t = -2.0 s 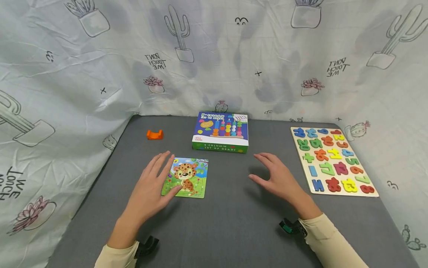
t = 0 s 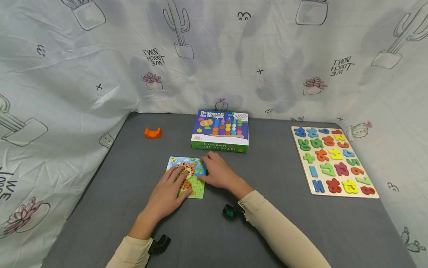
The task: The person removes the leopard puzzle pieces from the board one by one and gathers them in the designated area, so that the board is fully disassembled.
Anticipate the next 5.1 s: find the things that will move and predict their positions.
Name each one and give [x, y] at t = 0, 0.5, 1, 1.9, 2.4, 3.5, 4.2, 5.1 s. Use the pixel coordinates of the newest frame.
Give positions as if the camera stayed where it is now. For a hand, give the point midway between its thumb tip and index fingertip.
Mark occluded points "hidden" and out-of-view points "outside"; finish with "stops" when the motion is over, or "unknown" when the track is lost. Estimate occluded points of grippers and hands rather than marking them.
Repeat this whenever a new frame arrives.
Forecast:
blue-green corner puzzle piece: [199, 165] [199, 165] [199, 165] [199, 164] [200, 164] [207, 165] [233, 163] [254, 166]
right hand: [196, 170] [196, 171] [196, 171] [196, 171] [196, 168] [206, 166] [232, 165] [255, 166]

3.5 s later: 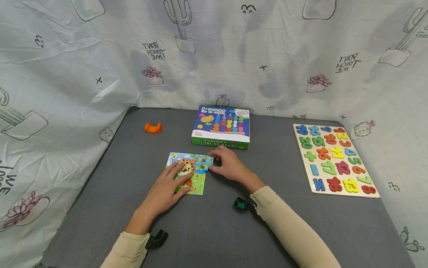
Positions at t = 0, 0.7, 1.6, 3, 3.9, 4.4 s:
blue-green corner puzzle piece: [207, 162] [234, 161] [255, 164] stops
left hand: [189, 182] [189, 182] [189, 183] [188, 183] [180, 184] [180, 183]
right hand: [206, 163] [233, 163] [256, 164] [256, 160] [212, 161] [194, 165]

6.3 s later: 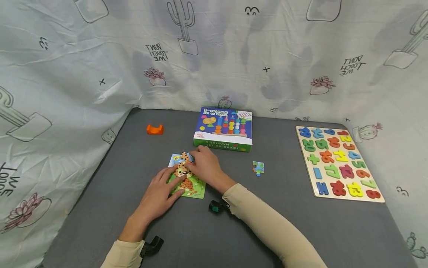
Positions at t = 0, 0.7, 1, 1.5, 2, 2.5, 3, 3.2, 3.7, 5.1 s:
leopard forehead puzzle piece: [187, 158] [189, 159] [190, 159] [198, 161] [218, 162] [231, 164] [236, 165] stops
right hand: [185, 159] [187, 160] [188, 159] [198, 162] [218, 163] [232, 165] [238, 166] [239, 167] [239, 167] [202, 163]

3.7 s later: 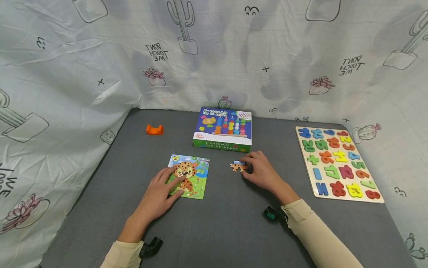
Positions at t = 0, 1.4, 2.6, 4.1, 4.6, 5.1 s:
blue corner puzzle piece with bee and leopard ear: [177, 160] [177, 160] [177, 160] [175, 163] [189, 159] [205, 159]
left hand: [181, 185] [181, 190] [174, 189] stops
right hand: [239, 168] [202, 163] [176, 169] [175, 162] [189, 160] [206, 161]

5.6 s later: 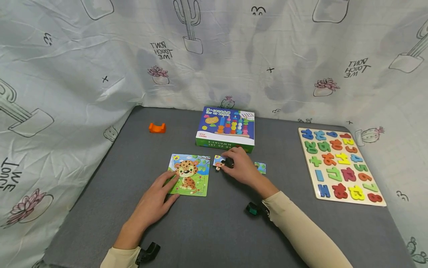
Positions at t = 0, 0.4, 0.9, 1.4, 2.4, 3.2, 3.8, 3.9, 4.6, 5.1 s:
blue-green edge puzzle piece with orange tab: [200, 174] [200, 174] [200, 174] [200, 174] [200, 174] [201, 171] [202, 169] [205, 168] [224, 171] [241, 176]
right hand: [219, 163] [220, 164] [219, 164] [206, 168] [199, 177] [198, 174] [202, 169] [205, 168] [225, 173] [243, 177]

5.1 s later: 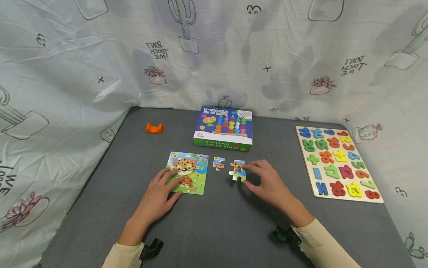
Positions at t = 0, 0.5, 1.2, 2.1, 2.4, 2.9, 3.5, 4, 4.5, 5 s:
blue-green edge puzzle piece with orange tab: [239, 175] [251, 181] [258, 185] stops
right hand: [241, 176] [254, 183] [261, 187] [261, 189] [259, 187] [235, 176] [198, 173] [186, 175] stops

